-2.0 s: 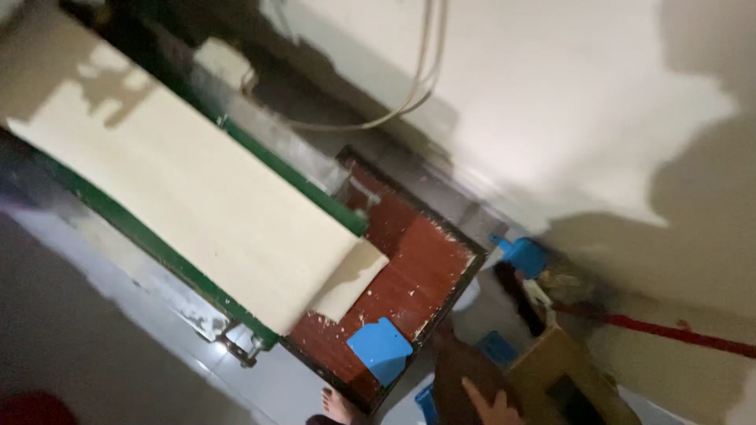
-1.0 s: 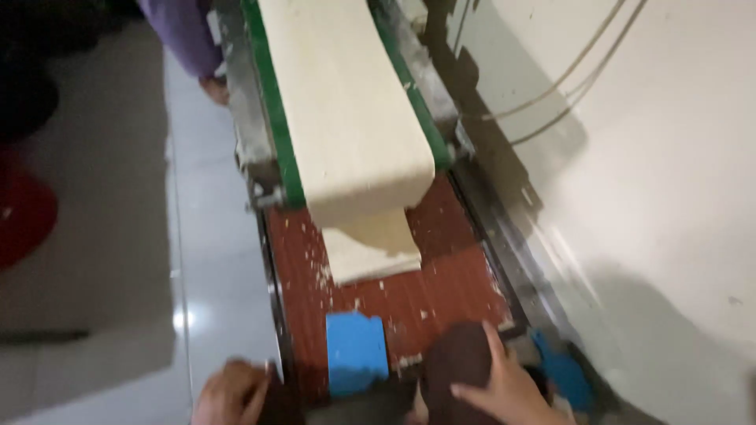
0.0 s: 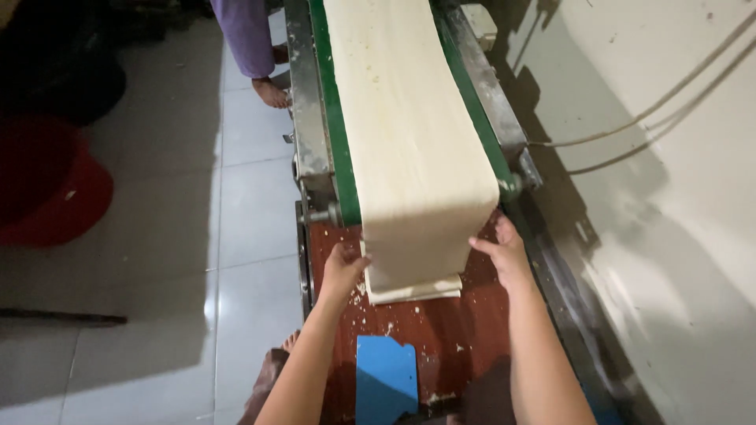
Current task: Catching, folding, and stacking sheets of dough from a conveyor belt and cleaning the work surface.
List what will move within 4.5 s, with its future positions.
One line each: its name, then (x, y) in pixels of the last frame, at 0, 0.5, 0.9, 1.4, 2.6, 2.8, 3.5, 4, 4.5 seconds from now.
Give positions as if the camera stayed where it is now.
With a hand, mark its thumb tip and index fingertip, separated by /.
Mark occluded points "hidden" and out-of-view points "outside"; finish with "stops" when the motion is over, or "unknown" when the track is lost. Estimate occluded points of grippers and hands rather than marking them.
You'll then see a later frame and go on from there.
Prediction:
long pale dough sheet: (416, 171) (417, 172) (418, 177) (417, 177) (418, 192) (418, 192) (418, 182) stops
left hand: (370, 258)/(355, 248) (384, 235)/(371, 230) (380, 232)/(376, 231) (388, 222)/(378, 230) (376, 274)/(371, 277) (369, 281)/(364, 284) (383, 243)/(368, 230) (391, 221)/(381, 235) (387, 231)/(382, 236)
right hand: (466, 238)/(499, 214) (458, 228)/(475, 218) (461, 219)/(476, 208) (469, 211)/(481, 209) (459, 256)/(470, 252) (462, 267)/(467, 261) (465, 230)/(476, 216) (467, 211)/(479, 209) (469, 209)/(480, 210)

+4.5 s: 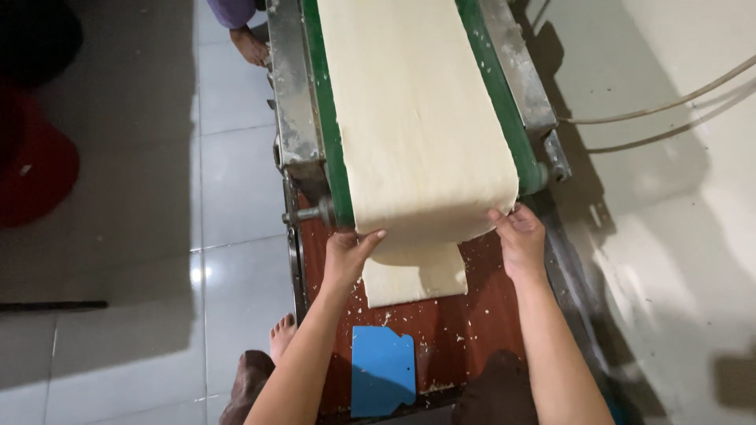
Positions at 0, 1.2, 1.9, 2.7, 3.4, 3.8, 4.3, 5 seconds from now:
left hand: (388, 231)/(382, 234) (382, 278)/(367, 286) (374, 291)/(365, 273) (393, 237)/(385, 232) (386, 254)/(370, 264) (381, 283)/(372, 285) (383, 306)/(368, 305) (384, 256)/(349, 226)
right hand: (484, 205)/(497, 207) (453, 260)/(465, 261) (451, 285)/(464, 262) (477, 212)/(492, 204) (458, 238)/(462, 236) (450, 259)/(456, 259) (451, 272)/(462, 264) (469, 236)/(486, 226)

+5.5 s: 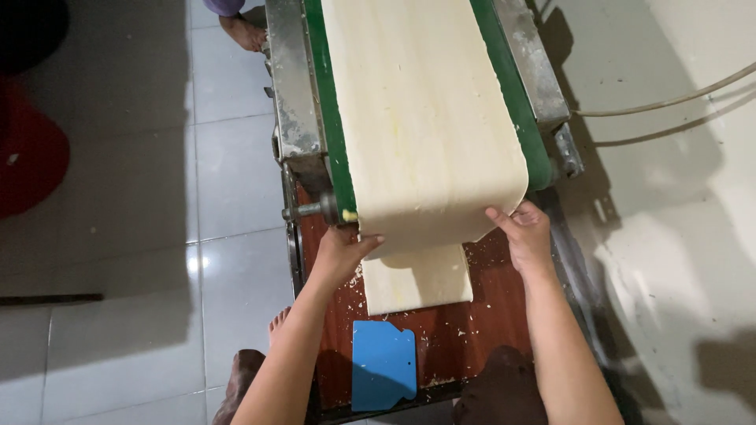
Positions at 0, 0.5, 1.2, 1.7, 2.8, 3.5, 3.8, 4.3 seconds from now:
left hand: (390, 235)/(379, 235) (391, 248)/(373, 264) (388, 272)/(379, 284) (377, 272)/(358, 263) (391, 232)/(385, 213) (392, 244)/(381, 248) (385, 264)/(375, 268) (388, 297)/(371, 296)
right hand: (482, 210)/(497, 203) (465, 237)/(477, 242) (457, 274)/(471, 267) (464, 276)/(483, 258) (489, 205)/(504, 204) (470, 224)/(479, 231) (466, 243)/(474, 246) (455, 274)/(471, 272)

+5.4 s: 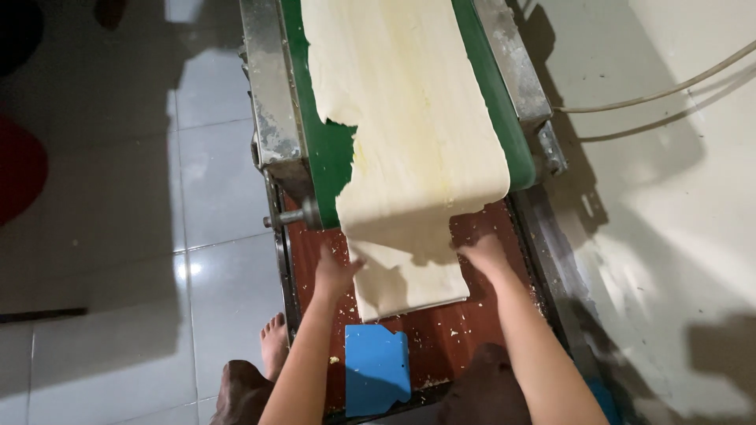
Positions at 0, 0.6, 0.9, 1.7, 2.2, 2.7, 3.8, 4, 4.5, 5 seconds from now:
left hand: (365, 261)/(327, 240) (379, 237)/(373, 218) (383, 246)/(371, 256) (386, 299)/(373, 296) (381, 322)/(370, 314) (347, 278)/(342, 274) (385, 238)/(373, 253) (378, 253)/(365, 270) (379, 281)/(371, 285) (376, 310)/(368, 311)
right hand: (450, 254)/(468, 245) (465, 210)/(482, 203) (462, 215)/(473, 209) (443, 263)/(449, 259) (443, 289)/(459, 291) (451, 269)/(472, 250) (463, 221)/(471, 215) (458, 234)/(462, 225) (450, 261)/(457, 262) (449, 287)/(461, 283)

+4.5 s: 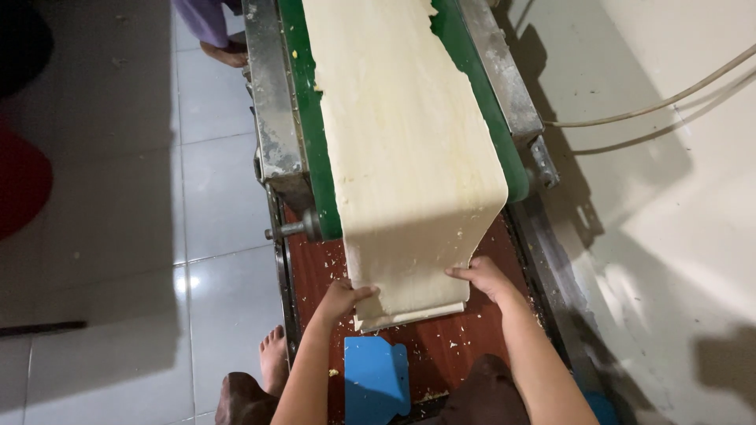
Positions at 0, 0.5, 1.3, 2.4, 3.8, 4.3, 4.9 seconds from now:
long pale dough sheet: (413, 183) (413, 190) (406, 182) (414, 187) (411, 193) (417, 205) (419, 247)
left hand: (377, 292)/(370, 296) (375, 320)/(367, 322) (361, 282)/(331, 264) (385, 259)/(378, 274) (367, 314)/(339, 308) (387, 257)/(380, 260) (388, 273)/(381, 273)
right hand: (448, 271)/(455, 273) (447, 298)/(459, 294) (450, 276)/(465, 250) (448, 257)/(451, 256) (458, 282)/(469, 283) (477, 231)/(492, 226) (455, 259)/(456, 244)

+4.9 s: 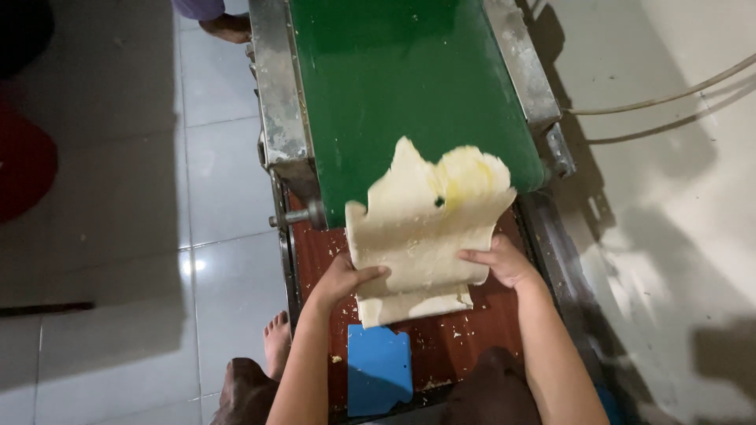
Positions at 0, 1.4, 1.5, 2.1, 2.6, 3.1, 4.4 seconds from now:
long pale dough sheet: (423, 242) (490, 290) (525, 303) (516, 321) stops
blue plastic dough scraper: (379, 369) (379, 369) (379, 369) (379, 369) (376, 356) (372, 284) (319, 227)
left hand: (390, 268)/(383, 268) (450, 283)/(442, 280) (488, 296)/(470, 283) (419, 320)/(406, 302) (354, 333)/(358, 315) (342, 319)/(325, 265) (312, 351)/(303, 306)
right hand: (459, 255)/(460, 239) (536, 301)/(532, 291) (571, 326)/(564, 309) (548, 346)/(546, 345) (568, 337)/(606, 312) (415, 300)/(375, 279) (341, 242)/(323, 229)

